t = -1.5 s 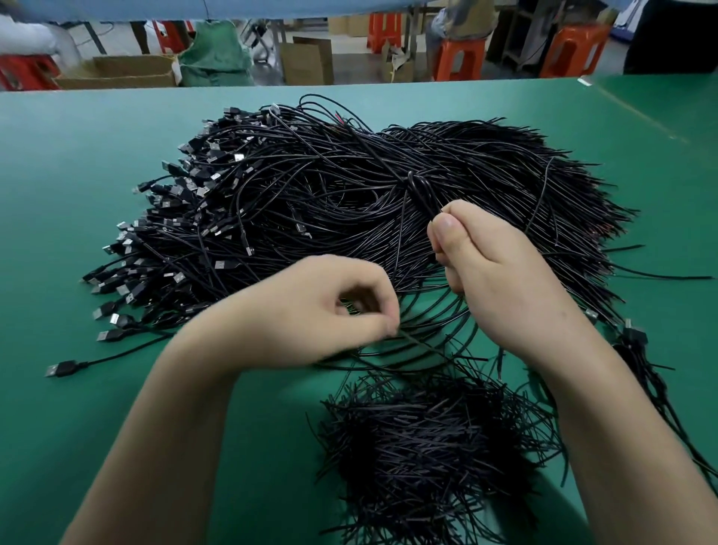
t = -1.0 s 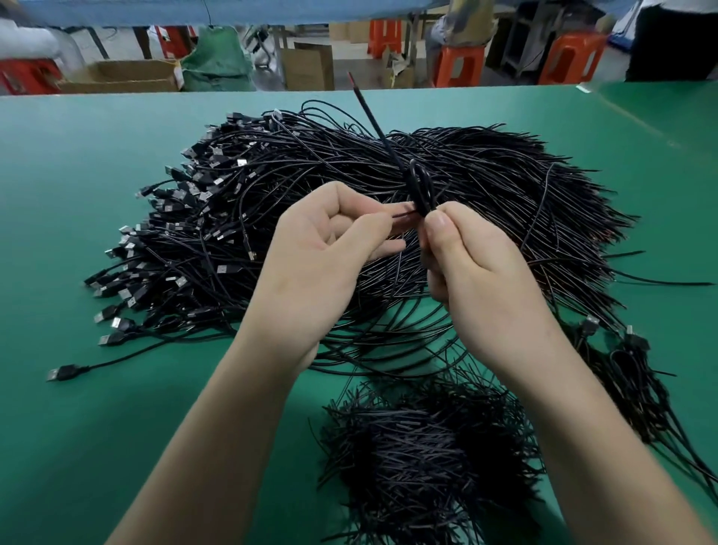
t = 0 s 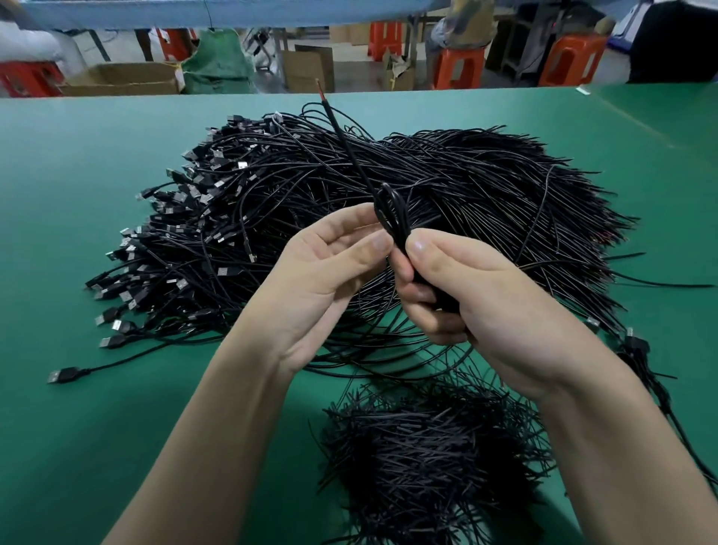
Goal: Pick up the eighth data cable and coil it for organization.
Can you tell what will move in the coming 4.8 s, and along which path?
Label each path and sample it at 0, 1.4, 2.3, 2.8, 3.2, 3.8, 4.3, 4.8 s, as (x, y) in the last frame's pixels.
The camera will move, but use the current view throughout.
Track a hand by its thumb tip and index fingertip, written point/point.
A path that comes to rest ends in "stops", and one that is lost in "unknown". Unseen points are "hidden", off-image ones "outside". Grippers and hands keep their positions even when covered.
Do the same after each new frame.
black USB data cable: (404, 238) (408, 236) (396, 252) (405, 239) (407, 240) (401, 240) (413, 239) (414, 236)
black twist tie: (397, 240) (411, 235) (400, 246) (414, 231) (416, 235) (411, 236) (421, 232) (425, 238)
left hand: (390, 242)/(392, 214) (401, 240)/(409, 209) (397, 252)/(413, 235) (405, 241)/(415, 211) (403, 244)/(410, 218) (400, 238)/(414, 217) (410, 240)/(416, 218) (414, 243)/(417, 232)
right hand: (408, 242)/(408, 284) (414, 236)/(417, 279) (407, 244)/(413, 240) (417, 235)/(427, 244) (425, 228)/(421, 234) (420, 237)/(416, 230) (424, 233)/(427, 240) (430, 233)/(427, 244)

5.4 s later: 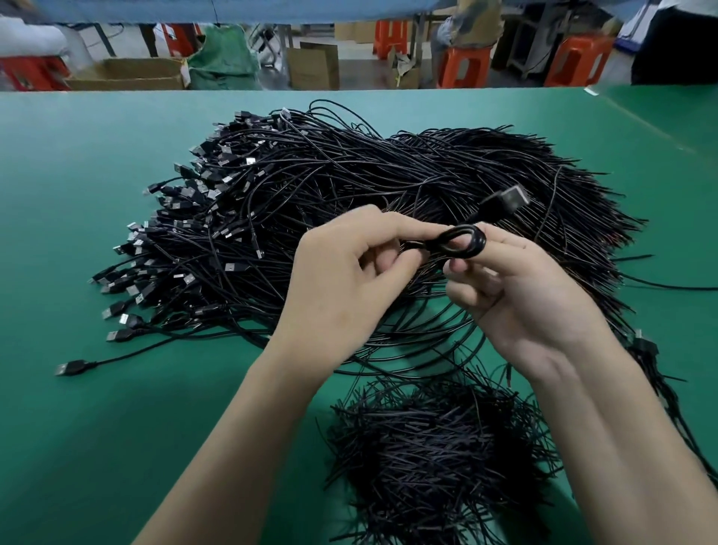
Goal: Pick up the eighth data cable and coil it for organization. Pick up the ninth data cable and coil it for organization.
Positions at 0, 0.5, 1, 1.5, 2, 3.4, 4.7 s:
black USB data cable: (440, 242) (424, 258) (428, 243) (426, 241) (440, 258) (481, 285) hidden
black twist tie: (433, 244) (428, 248) (440, 244) (431, 243) (440, 258) (477, 281) hidden
left hand: (411, 253)/(439, 226) (421, 257)/(391, 190) (420, 255)/(439, 218) (434, 262)/(413, 208) (413, 261)/(441, 236) (428, 281)/(453, 269) (443, 329)/(472, 325)
right hand: (450, 250)/(433, 247) (430, 239)/(439, 252) (435, 248)/(452, 254) (432, 241)/(445, 250) (438, 265)/(446, 259) (479, 276)/(471, 267) (425, 217)/(395, 255)

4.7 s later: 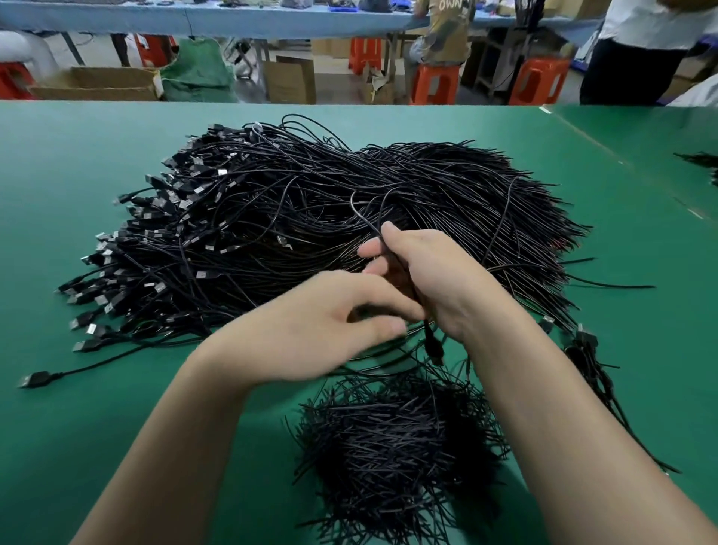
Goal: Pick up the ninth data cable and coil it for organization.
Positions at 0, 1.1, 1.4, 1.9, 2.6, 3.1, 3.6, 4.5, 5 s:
black USB data cable: (409, 281) (411, 229) (407, 265) (446, 260) (388, 249) (405, 224) (412, 237) (397, 249) (378, 272)
left hand: (399, 325)/(426, 320) (365, 209)/(383, 259) (381, 274)/(376, 311) (414, 263)/(385, 294) (396, 242)/(375, 271) (357, 220)/(376, 242) (379, 233)/(365, 261) (377, 266)/(376, 284) (369, 258)/(374, 220)
right hand: (384, 224)/(358, 259) (423, 215)/(463, 313) (439, 181)/(403, 189) (477, 178)/(421, 191) (390, 217)/(376, 284) (404, 212)/(371, 240) (402, 218)/(386, 254) (384, 242)/(392, 282) (370, 277)/(353, 315)

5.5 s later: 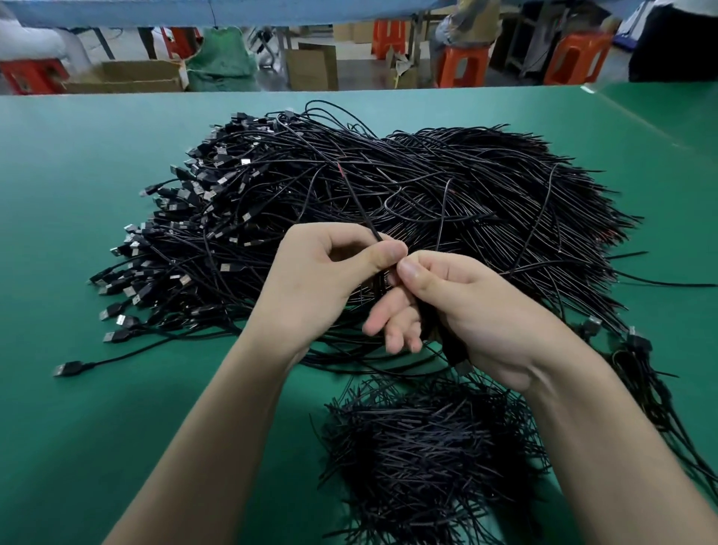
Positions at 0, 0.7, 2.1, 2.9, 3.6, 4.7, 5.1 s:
black USB data cable: (413, 287) (404, 264) (407, 236) (438, 234) (456, 221) (434, 226) (429, 226)
black twist tie: hidden hidden hidden (412, 423) (433, 329) (401, 249) (419, 232)
left hand: (398, 247)/(400, 265) (384, 226)/(399, 221) (401, 218)/(411, 207) (411, 403)/(407, 405) (424, 320)/(425, 326) (401, 254)/(417, 224) (412, 228)/(431, 223)
right hand: (399, 259)/(389, 287) (423, 230)/(389, 263) (409, 239)/(389, 255) (433, 234)/(439, 277) (458, 223)/(453, 266) (435, 218)/(427, 265) (426, 220)/(420, 269)

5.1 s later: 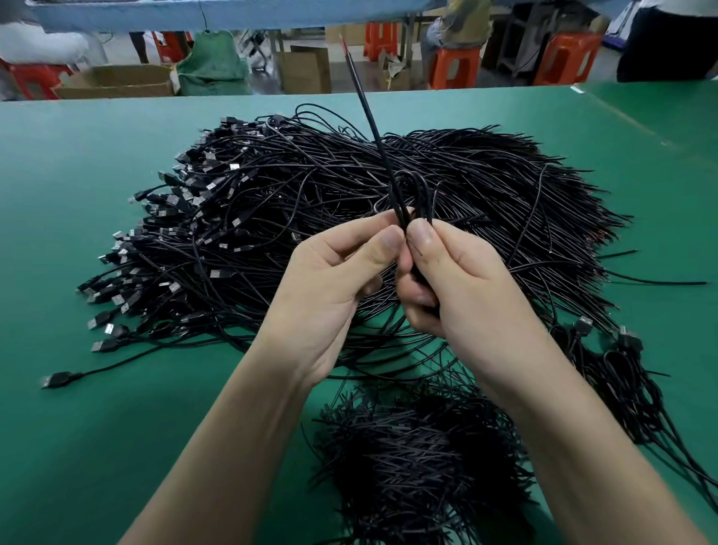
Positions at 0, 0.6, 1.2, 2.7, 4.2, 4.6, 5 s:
black USB data cable: (415, 230) (420, 248) (404, 250) (404, 267) (423, 260) (420, 251) (431, 267)
black twist tie: (405, 237) (436, 244) (412, 241) (409, 257) (429, 251) (427, 254) (430, 264)
left hand: (398, 233)/(417, 228) (411, 244)/(432, 265) (388, 240)/(424, 236) (406, 246)/(387, 289) (428, 258)/(425, 246) (421, 266)/(428, 221) (399, 261)/(429, 254)
right hand: (412, 225)/(407, 274) (422, 256)/(427, 300) (408, 257)/(404, 289) (412, 249)/(424, 253) (427, 234)/(433, 245) (431, 240)/(429, 244) (428, 253)/(427, 253)

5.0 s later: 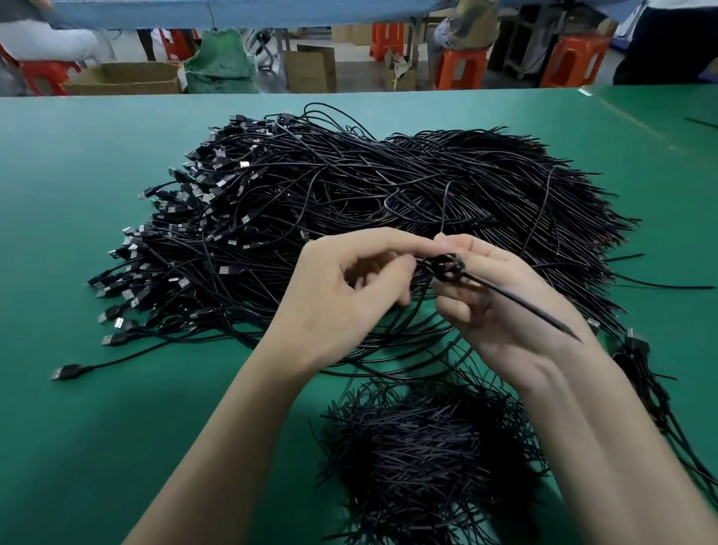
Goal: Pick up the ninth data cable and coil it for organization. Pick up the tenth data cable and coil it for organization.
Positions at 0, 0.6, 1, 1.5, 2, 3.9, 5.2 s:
black USB data cable: (443, 266) (412, 268) (439, 242) (438, 244) (474, 294) (573, 342) hidden
black USB data cable: hidden hidden hidden hidden hidden (332, 182) (380, 231)
black twist tie: (441, 263) (419, 260) (445, 255) (441, 254) (471, 292) hidden hidden
left hand: (410, 260)/(440, 253) (419, 263)/(424, 284) (436, 264)/(427, 251) (425, 262)/(420, 253) (457, 294)/(448, 312) (312, 190)/(321, 192) unknown
right hand: (439, 252)/(438, 252) (415, 250)/(424, 259) (439, 240)/(452, 252) (438, 251)/(443, 258) (474, 282)/(472, 290) (407, 278)/(408, 294) (426, 285)/(484, 363)

